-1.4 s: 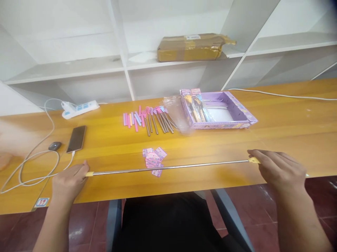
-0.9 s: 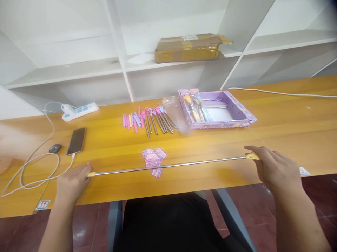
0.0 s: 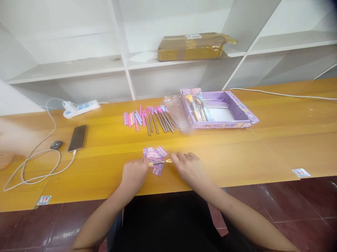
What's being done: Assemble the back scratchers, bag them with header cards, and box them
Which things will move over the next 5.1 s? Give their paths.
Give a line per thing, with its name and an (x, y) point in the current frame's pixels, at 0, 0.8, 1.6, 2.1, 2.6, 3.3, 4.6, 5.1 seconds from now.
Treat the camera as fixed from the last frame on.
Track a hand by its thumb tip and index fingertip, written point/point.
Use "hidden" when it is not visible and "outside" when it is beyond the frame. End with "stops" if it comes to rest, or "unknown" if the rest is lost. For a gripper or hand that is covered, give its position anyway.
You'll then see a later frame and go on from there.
yellow telescopic back scratcher: (160, 162) (158, 164) (176, 171) (177, 172) (175, 165) (161, 166) (161, 164) (177, 163)
left hand: (142, 166)/(145, 168) (137, 164)/(141, 167) (87, 171)/(85, 179) unknown
right hand: (181, 160)/(176, 163) (174, 160)/(168, 157) (267, 162)/(253, 158) (271, 164)/(264, 157) (264, 157)/(256, 149) (180, 163)/(174, 165) (194, 161)/(185, 160) (265, 154)/(257, 153)

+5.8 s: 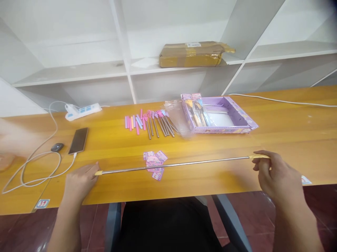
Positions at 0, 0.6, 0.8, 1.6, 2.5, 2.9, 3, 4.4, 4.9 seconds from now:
yellow telescopic back scratcher: (175, 165) (161, 169) (161, 169) (158, 166) (153, 157) (152, 157) (153, 158) (182, 158) (168, 173)
clear plastic bag: hidden hidden hidden hidden (181, 121) (180, 122) (180, 122) (125, 158) (127, 157)
left hand: (94, 165)/(96, 172) (135, 171)/(138, 173) (141, 172)/(144, 174) (144, 170)/(144, 174) (147, 168)/(145, 172) (147, 168)/(147, 170) (148, 168)/(150, 169) (142, 167)/(137, 159) (143, 167)/(136, 159)
right hand: (261, 161)/(254, 153) (193, 166)/(184, 159) (181, 170)/(171, 165) (189, 144)/(188, 142) (187, 131)/(194, 136) (190, 128)/(194, 132) (192, 131)/(189, 133) (184, 160)/(176, 163) (170, 176)/(165, 178)

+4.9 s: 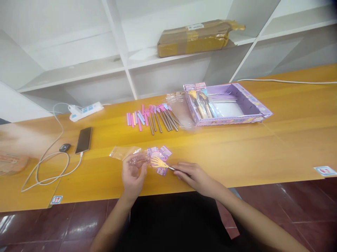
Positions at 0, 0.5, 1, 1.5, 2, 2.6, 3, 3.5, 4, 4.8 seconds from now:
yellow telescopic back scratcher: (173, 169) (174, 167) (174, 168) (174, 169) (173, 171) (172, 169) (171, 167) (171, 171) (167, 172) (150, 161)
clear plastic bag: (130, 155) (131, 152) (133, 154) (135, 153) (139, 153) (140, 155) (139, 156) (141, 154) (142, 154) (143, 155)
left hand: (146, 164)/(138, 156) (143, 163)/(139, 155) (147, 165)/(143, 157) (145, 165)/(141, 160) (148, 168)/(147, 167) (151, 170)/(156, 177) (151, 170)/(156, 179) (150, 169)/(151, 164) unknown
right hand: (175, 172)/(170, 173) (175, 171)/(170, 167) (175, 171)/(170, 168) (176, 172)/(171, 170) (174, 175)/(168, 171) (173, 173)/(166, 169) (174, 170)/(169, 167) (171, 175)/(168, 173) (166, 176)/(165, 174) (168, 178)/(170, 184)

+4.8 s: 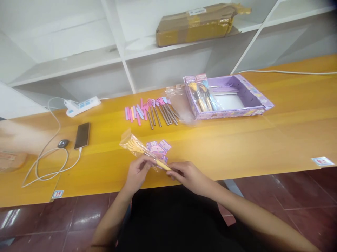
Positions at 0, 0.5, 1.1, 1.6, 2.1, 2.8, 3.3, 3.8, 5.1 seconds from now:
yellow telescopic back scratcher: (149, 155) (147, 157) (153, 153) (158, 148) (159, 144) (164, 149) (167, 149) (165, 148) (164, 151)
clear plastic bag: (142, 150) (125, 142) (147, 143) (156, 144) (158, 140) (164, 152) (166, 151) (165, 147) (164, 148)
left hand: (151, 161)/(154, 163) (143, 156)/(144, 148) (160, 173)/(168, 168) (168, 183)/(173, 177) (168, 181)/(173, 178) (152, 175)/(170, 170) (157, 183)/(172, 168) (164, 174)/(169, 167) (163, 168)/(165, 160)
right hand: (167, 172)/(169, 177) (171, 177)/(170, 173) (167, 184)/(164, 161) (167, 176)/(165, 156) (167, 174)/(165, 158) (173, 171)/(166, 161) (171, 181)/(171, 179) (171, 172)/(173, 174) (168, 167)/(174, 164)

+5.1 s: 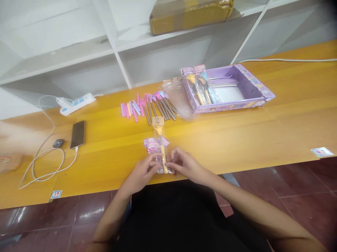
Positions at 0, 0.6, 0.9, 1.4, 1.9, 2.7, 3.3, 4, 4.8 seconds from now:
yellow telescopic back scratcher: (162, 148) (162, 149) (163, 147) (164, 147) (164, 146) (164, 146) (162, 176) (158, 180) (160, 179)
clear plastic bag: (162, 145) (162, 148) (162, 144) (162, 143) (163, 143) (163, 143) (159, 169) (156, 177) (158, 175)
purple and pink header card: hidden hidden hidden hidden hidden hidden hidden (162, 142) (171, 149)
left hand: (161, 165)/(163, 156) (162, 166)/(163, 159) (161, 165)/(162, 160) (159, 164)/(162, 165) (157, 165)/(164, 169) (158, 166)/(165, 169) (150, 161)/(151, 148) (143, 151)/(137, 139) (145, 156)/(135, 141)
right hand: (166, 164)/(172, 161) (164, 166)/(172, 161) (166, 162)/(175, 160) (167, 162)/(176, 160) (167, 161)/(175, 160) (167, 160)/(174, 160) (170, 194)/(171, 190) (164, 151)/(160, 143) (166, 151)/(169, 151)

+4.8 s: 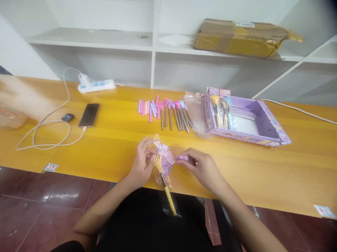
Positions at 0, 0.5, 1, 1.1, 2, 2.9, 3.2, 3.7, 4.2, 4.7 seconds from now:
purple and pink header card: (182, 158) (155, 139) (155, 140) (155, 140) (156, 141) (154, 150) (154, 150) stops
right hand: (177, 159)/(178, 159) (159, 135)/(154, 137) (158, 136)/(150, 133) (158, 136)/(151, 133) (160, 137)/(157, 137) (156, 146)/(149, 146) (156, 147)/(150, 147) (157, 149)/(151, 150) (161, 152)/(154, 151) (162, 152)/(154, 149)

